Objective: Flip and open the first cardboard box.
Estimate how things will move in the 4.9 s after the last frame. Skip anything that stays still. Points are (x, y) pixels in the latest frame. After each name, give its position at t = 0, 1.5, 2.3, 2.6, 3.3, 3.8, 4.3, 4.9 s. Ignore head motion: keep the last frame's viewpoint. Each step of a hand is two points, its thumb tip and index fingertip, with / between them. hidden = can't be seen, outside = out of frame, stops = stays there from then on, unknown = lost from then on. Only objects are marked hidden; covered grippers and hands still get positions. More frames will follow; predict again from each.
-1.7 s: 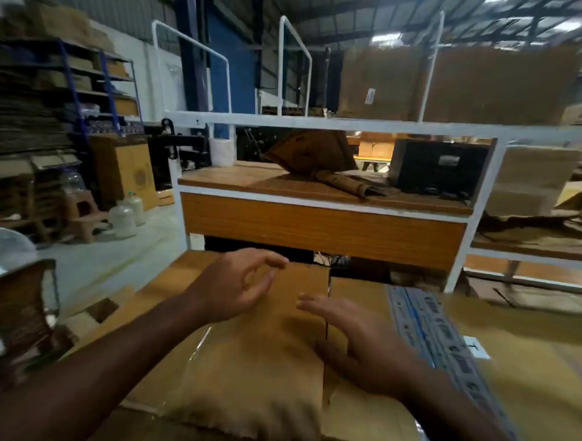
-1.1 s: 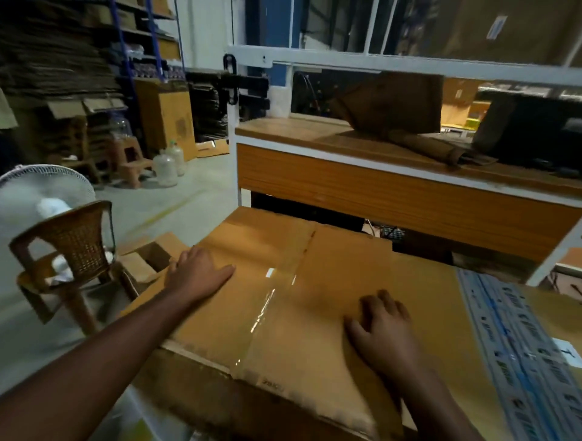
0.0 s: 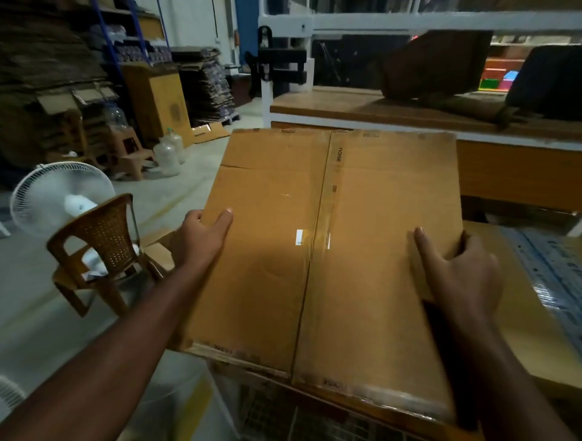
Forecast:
orange-brown cardboard box with clear tape: (323, 264) (324, 223) (314, 206) (313, 252) (312, 279) (295, 281) (274, 285) (271, 277)
left hand: (229, 206)/(209, 214) (163, 143)/(170, 142) (137, 231)/(156, 208) (152, 252)/(165, 256) (270, 289)/(248, 258) (291, 304)/(297, 285) (192, 204)/(207, 199) (118, 207)/(91, 187)
right hand: (419, 230)/(448, 239) (484, 195)/(505, 186) (439, 289)/(458, 261) (434, 307)/(458, 289) (337, 301)/(351, 279) (284, 292)/(287, 244) (294, 284)/(286, 267) (365, 242)/(351, 232)

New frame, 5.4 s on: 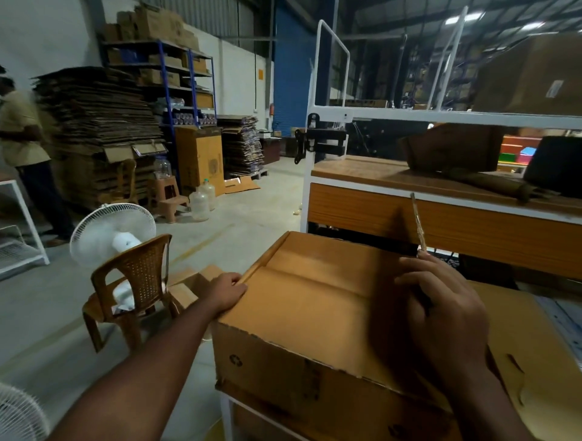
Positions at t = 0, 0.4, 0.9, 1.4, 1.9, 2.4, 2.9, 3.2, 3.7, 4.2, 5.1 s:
orange-brown cardboard box with clear tape: (327, 327) (344, 324) (343, 331) (355, 343) (407, 390) (364, 377) (344, 349) (342, 347) (320, 353) (324, 329) (326, 318)
left hand: (246, 282)/(241, 284) (350, 296)/(348, 282) (381, 294)/(369, 273) (372, 241)/(365, 255) (345, 335)/(347, 332) outside (314, 402)/(305, 345) (307, 395)/(305, 367) (305, 401)/(294, 377) (300, 310)/(302, 290) (229, 294)/(227, 278)
right hand: (412, 286)/(401, 279) (513, 293)/(501, 283) (457, 346)/(493, 337) (513, 264)/(479, 278) (417, 366)/(387, 366) (321, 437)/(309, 371) (343, 385)/(335, 355) (329, 360)/(341, 367) (351, 294)/(355, 275) (384, 219)/(386, 211) (346, 225)/(375, 196)

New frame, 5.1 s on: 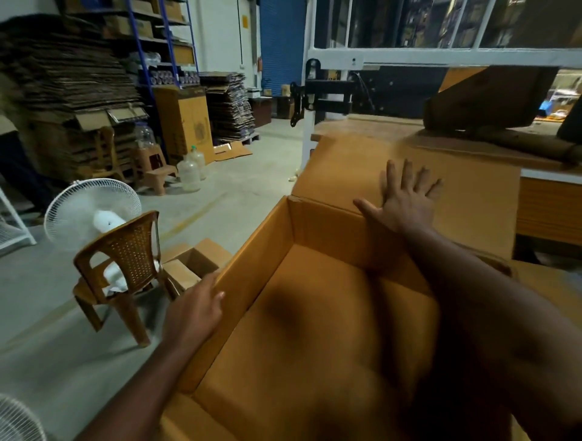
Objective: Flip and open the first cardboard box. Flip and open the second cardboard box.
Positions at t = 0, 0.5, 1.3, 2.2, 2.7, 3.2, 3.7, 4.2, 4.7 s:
orange-brown cardboard box with clear tape: (336, 314) (328, 337) (316, 343) (316, 312) (326, 321) (327, 328) (326, 330) (308, 303) (308, 303)
left hand: (222, 291)/(217, 272) (203, 307)/(196, 292) (224, 269)/(217, 267) (224, 258)/(223, 256) (234, 257)/(231, 255) (242, 260)/(242, 251) (264, 251)/(259, 234) (505, 352)/(525, 335) outside
right hand: (357, 202)/(392, 165) (356, 233)/(367, 222) (423, 321)/(450, 285) (466, 302)/(494, 314) (434, 320)/(438, 325) (451, 333)/(454, 329) (444, 330)/(469, 318) (559, 378)/outside outside

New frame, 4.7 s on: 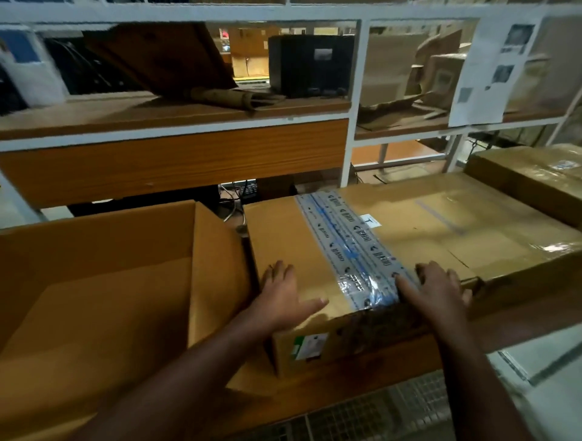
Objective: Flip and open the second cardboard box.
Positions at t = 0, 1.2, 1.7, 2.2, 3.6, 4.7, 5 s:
cardboard box with grey printed tape: (350, 264) (345, 270) (339, 275) (352, 253) (158, 177) (83, 258) (66, 276)
left hand: (323, 297)/(289, 260) (315, 269)/(297, 253) (306, 269)/(288, 249) (361, 261)/(326, 223) (29, 253)/(124, 235) unknown
right hand: (396, 275)/(417, 270) (459, 299)/(486, 304) unknown

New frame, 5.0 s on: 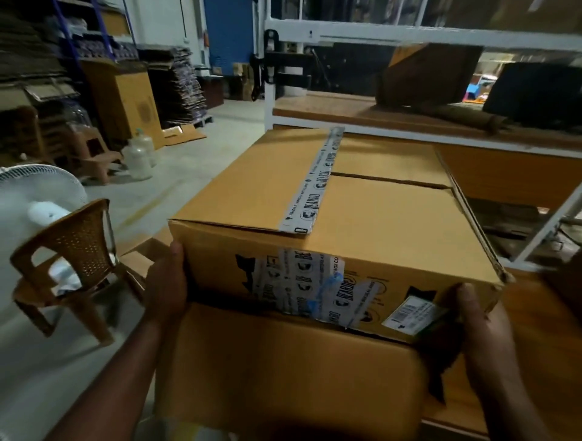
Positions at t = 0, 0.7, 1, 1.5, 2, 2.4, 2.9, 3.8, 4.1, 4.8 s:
cardboard box with grey printed tape: (336, 227) (316, 246) (314, 249) (303, 250) (303, 252) (303, 259) (294, 255) (304, 258) (301, 282) (324, 295)
left hand: (185, 247)/(194, 255) (234, 243)/(229, 235) (273, 285)/(260, 240) (183, 216)/(177, 229) (170, 204)/(161, 202) (142, 235)/(103, 237) (158, 260)/(145, 260) (168, 245)/(177, 250) (177, 258)/(177, 258) (218, 340)/(176, 274)
right hand: (491, 288)/(466, 282) (408, 309)/(425, 271) (421, 310)/(434, 259) (438, 292)/(442, 250) (424, 335)/(407, 293) (373, 316)/(375, 292) (319, 270)/(329, 254) (320, 240)/(303, 227) (285, 429)/(241, 357) (313, 373)/(308, 291)

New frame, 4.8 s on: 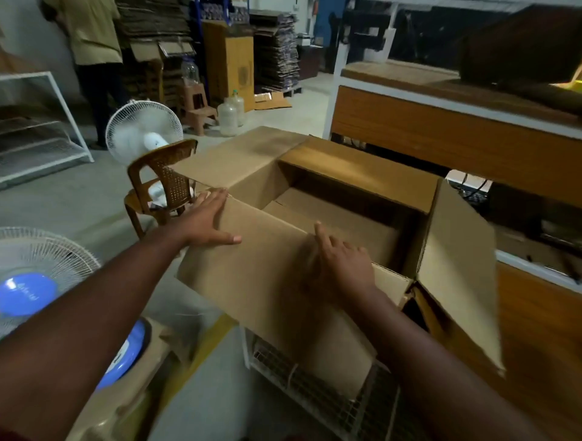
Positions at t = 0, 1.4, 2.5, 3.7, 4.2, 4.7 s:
cardboard box with grey printed tape: (332, 232) (327, 212) (316, 231) (296, 253) (285, 256) (287, 246)
left hand: (240, 241)/(223, 187) (243, 189)/(239, 174) (233, 198)/(228, 185) (202, 212)/(197, 199) (199, 209)/(197, 196) (204, 205)/(200, 196)
right hand: (302, 283)/(316, 221) (349, 163)/(362, 142) (361, 186)/(387, 148) (358, 209)/(367, 168) (359, 208)/(382, 184) (359, 238)/(396, 206)

